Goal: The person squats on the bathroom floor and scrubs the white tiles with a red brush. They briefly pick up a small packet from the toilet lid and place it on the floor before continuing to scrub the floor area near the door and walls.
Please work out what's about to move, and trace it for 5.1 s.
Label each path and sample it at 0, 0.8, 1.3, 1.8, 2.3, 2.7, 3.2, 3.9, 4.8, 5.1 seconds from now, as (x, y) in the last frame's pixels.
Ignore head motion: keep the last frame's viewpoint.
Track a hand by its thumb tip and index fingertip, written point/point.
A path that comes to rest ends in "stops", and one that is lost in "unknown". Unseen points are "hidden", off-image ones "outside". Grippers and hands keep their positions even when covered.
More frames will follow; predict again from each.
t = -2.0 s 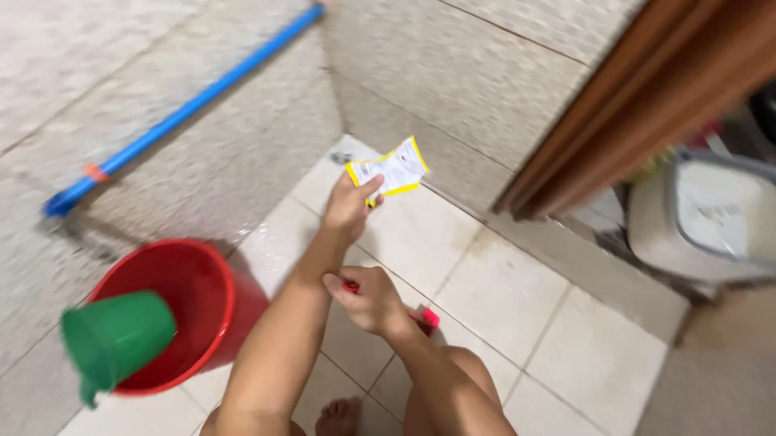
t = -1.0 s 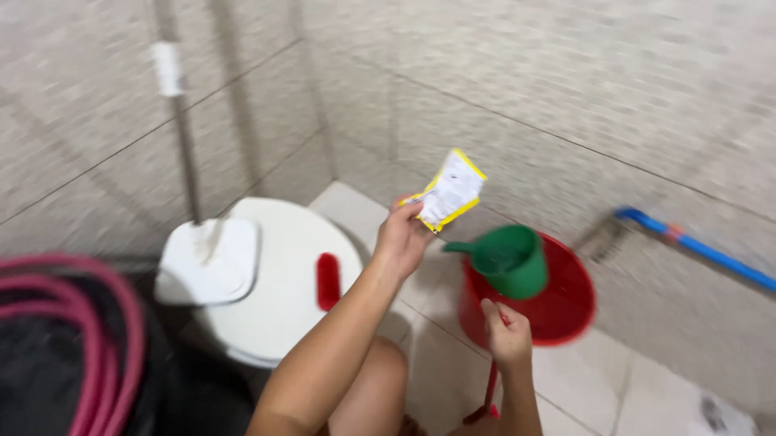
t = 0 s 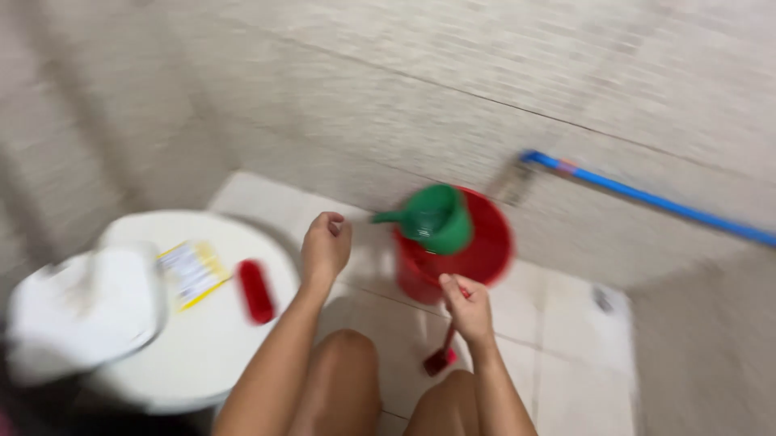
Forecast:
long-handled red scrub brush: (450, 334) outside outside outside outside outside outside outside outside outside
left hand: (345, 223)/(338, 220) outside outside outside outside outside outside outside outside outside
right hand: (445, 276)/(452, 302) outside outside outside outside outside outside outside outside outside

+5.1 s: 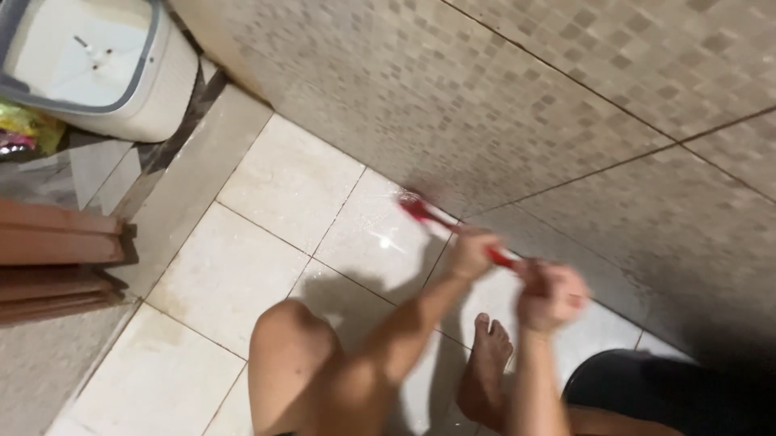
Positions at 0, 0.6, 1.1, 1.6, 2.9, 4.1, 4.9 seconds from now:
long-handled red scrub brush: (466, 234) (416, 210) (370, 193) (399, 197) (538, 267) (467, 236) (579, 295)
left hand: (497, 244)/(499, 247) (448, 226)/(449, 226) (406, 209)/(407, 213) (431, 211)/(433, 211) (573, 280)/(577, 271) (505, 259)/(508, 260) (602, 320)/(615, 313)
right hand: (553, 271)/(543, 281) (506, 251)/(493, 262) (449, 230)/(445, 247) (476, 229)/(475, 248) (659, 286)/(645, 309) (590, 303)/(578, 322) (725, 361)/(700, 384)

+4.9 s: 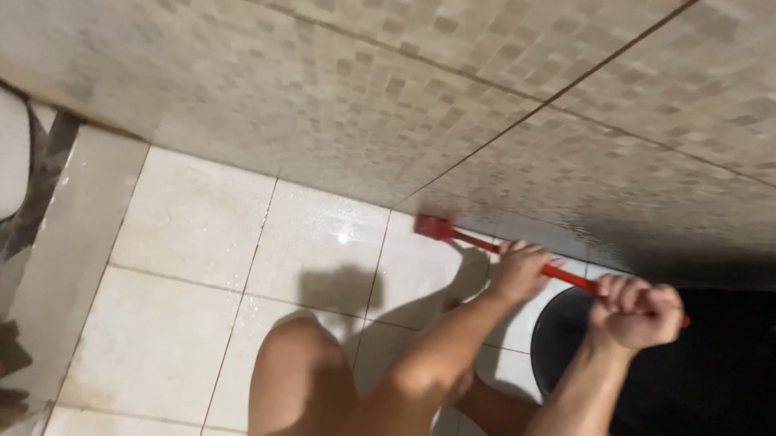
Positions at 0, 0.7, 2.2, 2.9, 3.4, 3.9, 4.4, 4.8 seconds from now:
long-handled red scrub brush: (515, 257) (491, 248) (268, 289) (227, 308) outside outside (38, 384) outside
left hand: (543, 273)/(553, 264) (525, 261)/(524, 253) (317, 265)/(314, 264) (269, 272)/(274, 272) (164, 419)/(146, 435) (159, 417)/outside (105, 359)/(109, 389) (75, 341)/(80, 360)
right hand: (652, 291)/(636, 318) (632, 268)/(621, 288) (369, 243)/(379, 261) (304, 235)/(324, 257) outside outside (109, 431)/(125, 429) (31, 411)/(66, 404)

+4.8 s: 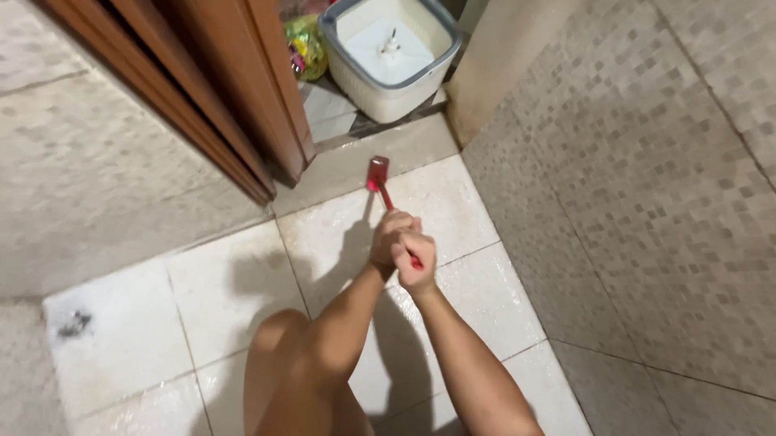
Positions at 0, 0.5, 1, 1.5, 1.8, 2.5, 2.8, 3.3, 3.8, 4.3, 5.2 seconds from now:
long-handled red scrub brush: (390, 208) (425, 202) (439, 205) (447, 205) (445, 223) (507, 269) (511, 232) (503, 230) (492, 235) (502, 238) (472, 240)
left hand: (421, 229)/(408, 238) (445, 278)/(433, 287) (459, 233)/(451, 236) (455, 284)/(441, 296) (461, 255)/(447, 269) (534, 288)/(521, 287) (523, 255)/(522, 255) (515, 252)/(516, 255) (513, 253)/(508, 260) (518, 259)/(516, 265) (497, 277)/(494, 277)
right hand: (396, 244)/(406, 257) (422, 252)/(428, 264) (433, 246)/(439, 259) (445, 253)/(449, 266) (431, 287)/(435, 291) (567, 302)/(552, 319) (549, 281)/(539, 293) (555, 285)/(541, 286) (537, 294)/(521, 298) (567, 296)/(554, 310) (510, 297)/(505, 279)

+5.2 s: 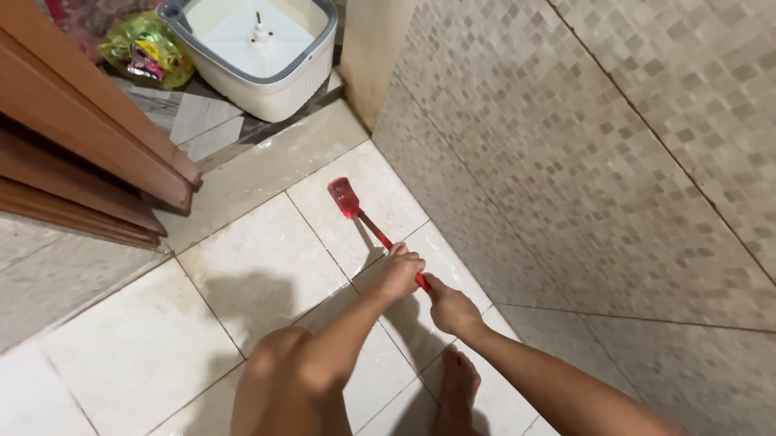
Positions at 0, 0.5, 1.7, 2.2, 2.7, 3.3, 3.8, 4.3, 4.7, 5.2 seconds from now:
long-handled red scrub brush: (384, 241) (408, 266) (471, 318) (419, 248) (383, 192) (432, 222) (491, 309) (390, 185) (536, 381) (395, 199)
left hand: (420, 272)/(417, 273) (445, 288)/(449, 268) (509, 369)/(512, 362) (450, 295)/(463, 285) (416, 233)/(423, 233) (468, 261)/(474, 260) (524, 364)/(533, 359) (422, 227)/(427, 227) outside (419, 240)/(420, 235)
right hand: (433, 294)/(426, 275) (477, 328)/(460, 303) (542, 383)/(522, 352) (480, 307)/(458, 274) (433, 248)/(422, 226) (483, 284)/(473, 254) (555, 379)/(536, 346) (433, 248)/(425, 220) outside/(585, 429) (423, 265)/(422, 233)

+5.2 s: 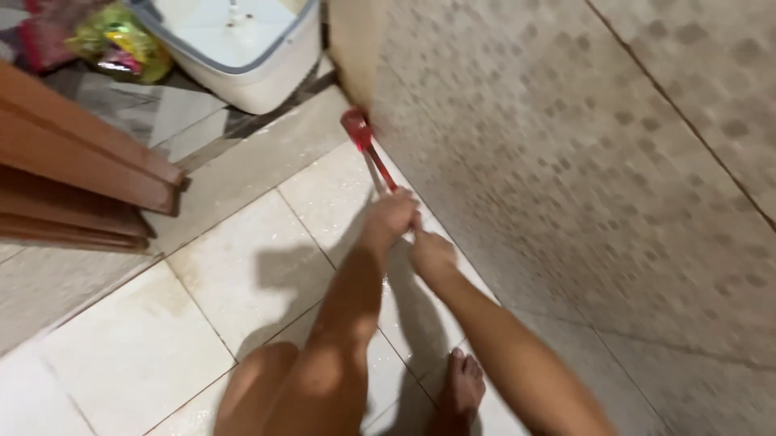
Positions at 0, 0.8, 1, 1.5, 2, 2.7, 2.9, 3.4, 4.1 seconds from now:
long-handled red scrub brush: (388, 179) (298, 196) (348, 178) (349, 183) (362, 194) (251, 279) (376, 189) (394, 188) (386, 173)
left hand: (414, 221)/(416, 216) (288, 247)/(272, 215) (283, 254)/(268, 222) (271, 246)/(260, 222) (279, 241)/(271, 219) (288, 242)/(280, 219) (282, 248)/(276, 225) (307, 241)/(303, 219) (285, 247)/(281, 228)
right hand: (417, 246)/(417, 213) (342, 241)/(338, 215) (365, 234)/(384, 202) (367, 249)/(382, 210) (385, 255)/(395, 220) (337, 314)/(320, 294) (390, 254)/(403, 224) (424, 229)/(432, 228) (416, 203)/(421, 190)

